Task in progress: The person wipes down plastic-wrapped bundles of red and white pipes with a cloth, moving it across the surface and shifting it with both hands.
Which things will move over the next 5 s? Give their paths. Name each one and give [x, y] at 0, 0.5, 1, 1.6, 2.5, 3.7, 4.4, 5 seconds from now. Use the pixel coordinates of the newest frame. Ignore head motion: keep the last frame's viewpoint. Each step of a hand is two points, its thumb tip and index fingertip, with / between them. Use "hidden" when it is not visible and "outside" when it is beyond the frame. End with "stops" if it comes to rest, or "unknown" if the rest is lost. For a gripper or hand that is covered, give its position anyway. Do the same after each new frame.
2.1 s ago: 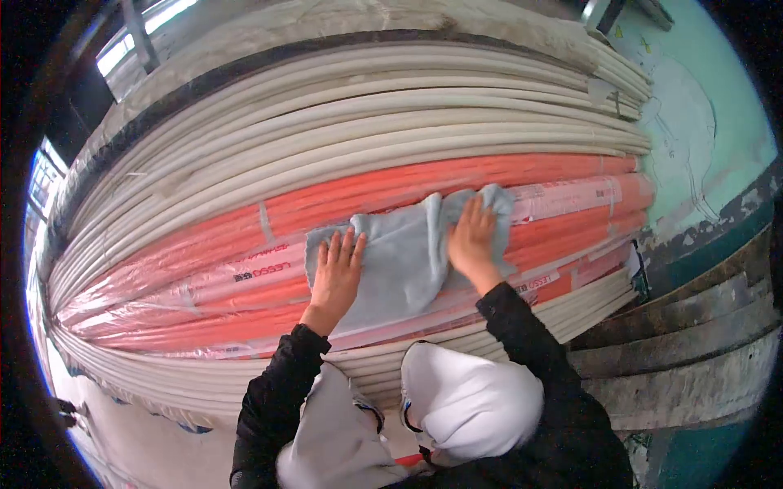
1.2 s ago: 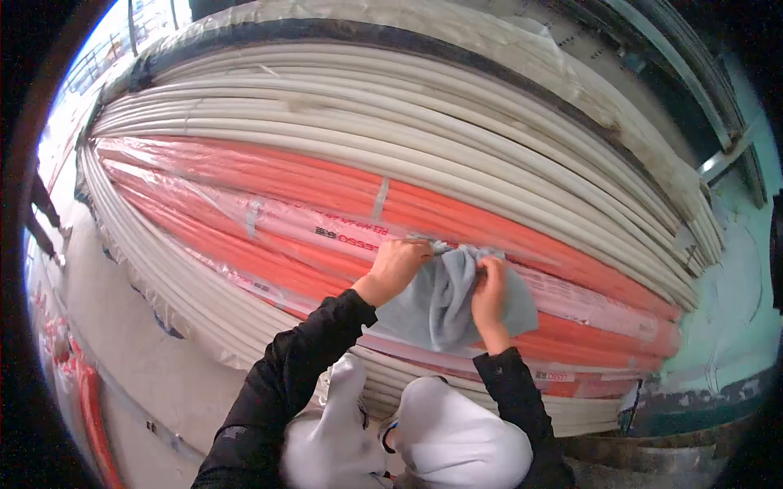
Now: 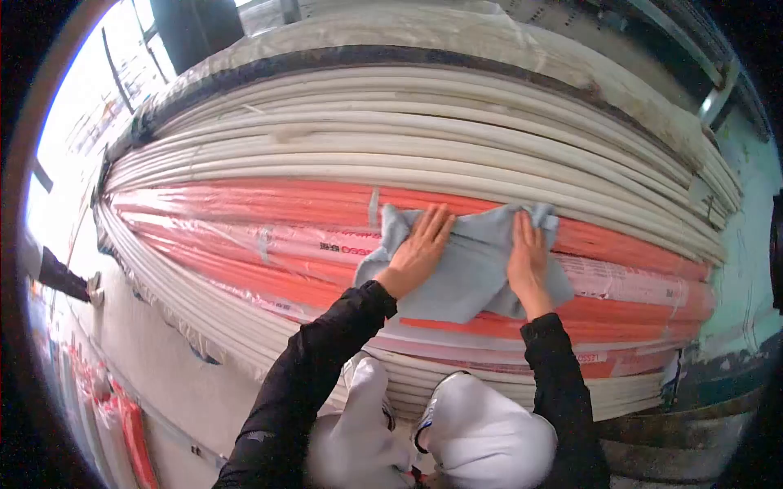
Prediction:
grey-blue cleaning cloth: [467, 260] [453, 266] [397, 245] [457, 259] [438, 249] [426, 243] [422, 247] [418, 245]
left hand: [435, 246]/[450, 217] [379, 233]/[378, 219] [353, 212]/[343, 187] [436, 249]/[444, 223] [420, 225]/[421, 195] [389, 191]/[381, 159] [365, 203]/[347, 169] [366, 207]/[336, 176]
right hand: [520, 246]/[522, 214] [503, 249]/[521, 220] [424, 237]/[420, 208] [508, 248]/[519, 218] [487, 236]/[487, 204] [471, 245]/[482, 219] [470, 244]/[477, 222] [467, 244]/[475, 222]

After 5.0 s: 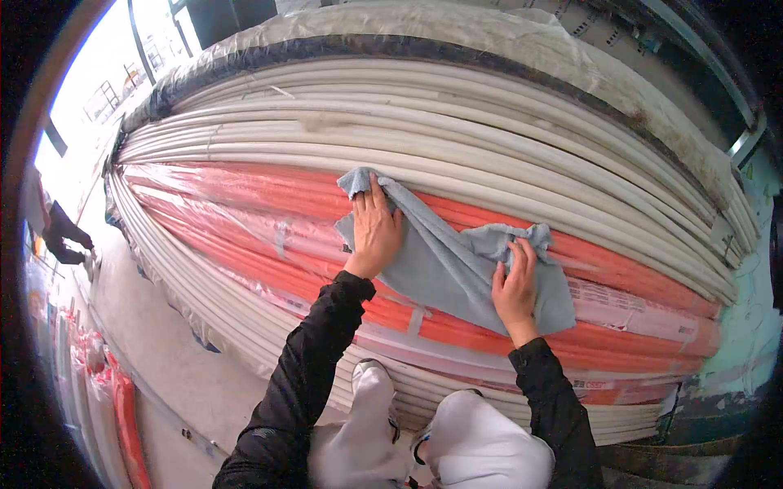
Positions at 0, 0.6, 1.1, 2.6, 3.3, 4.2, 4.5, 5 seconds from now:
grey-blue cleaning cloth: [450, 260] [465, 260] [460, 250] [510, 253] [484, 249] [468, 241] [471, 236] [491, 241]
left hand: [397, 212]/[369, 176] [432, 236]/[425, 198] [433, 235]/[425, 197] [496, 235]/[519, 204] [438, 194]/[419, 158] [416, 192]/[398, 148] [409, 178]/[393, 139] [485, 189]/[504, 157]
right hand: [501, 264]/[512, 243] [534, 249]/[556, 225] [502, 228]/[502, 195] [566, 248]/[575, 213] [537, 266]/[568, 243] [539, 265]/[566, 244] [536, 264]/[562, 240] [535, 263]/[553, 248]

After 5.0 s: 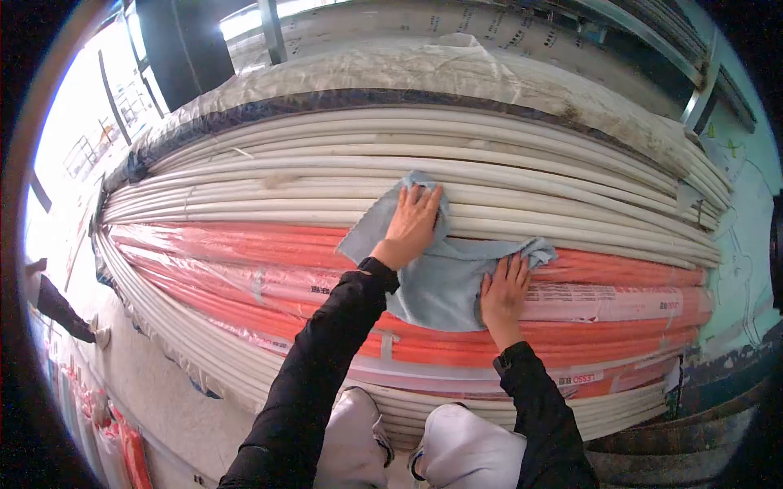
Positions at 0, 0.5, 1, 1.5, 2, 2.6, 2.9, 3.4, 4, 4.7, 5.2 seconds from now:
grey-blue cleaning cloth: [440, 263] [446, 266] [434, 276] [439, 277] [429, 272] [440, 264] [442, 263] [442, 268] [451, 267] [456, 277] [396, 282]
left hand: [426, 217]/[438, 184] [426, 232]/[449, 202] [412, 264]/[426, 238] [410, 263]/[425, 236] [402, 264]/[411, 229] [415, 233]/[424, 201] [411, 247]/[425, 216] [379, 237]/[386, 210] [431, 255]/[452, 227] [431, 277]/[432, 264] [338, 268]/[320, 242]
right hand: [488, 275]/[504, 258] [498, 270]/[506, 253] [468, 261]/[473, 235] [473, 267]/[490, 240] [464, 268]/[466, 243] [481, 250]/[485, 219] [485, 250]/[481, 220] [516, 250]/[518, 220] [485, 250]/[484, 222] [514, 273]/[519, 263] [452, 264]/[447, 250]

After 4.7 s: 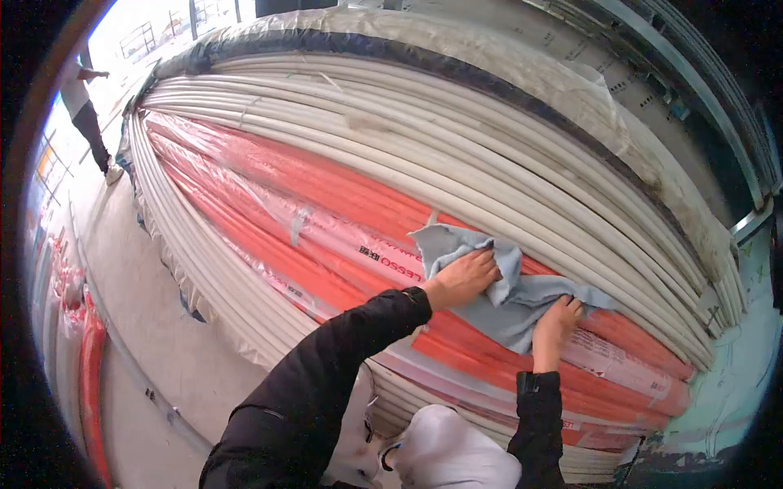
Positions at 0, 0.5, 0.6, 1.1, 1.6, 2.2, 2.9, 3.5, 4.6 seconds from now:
grey-blue cleaning cloth: [508, 291] [454, 275] [450, 273] [513, 309] [466, 281] [465, 299] [470, 318] [388, 280] [482, 329]
left hand: [488, 282]/[493, 270] [397, 238]/[390, 205] [403, 237]/[401, 206] [482, 296]/[493, 286] [439, 276]/[439, 265] [433, 270]/[432, 254] [463, 304]/[463, 291] [360, 242]/[357, 234] [463, 317]/[484, 297]
right hand: [559, 307]/[565, 300] [514, 278]/[514, 263] [498, 279]/[497, 266] [568, 312]/[586, 305] [493, 283]/[496, 263] [501, 304]/[501, 296] [488, 317]/[496, 302] [414, 293]/[420, 271] [503, 344]/[505, 336]

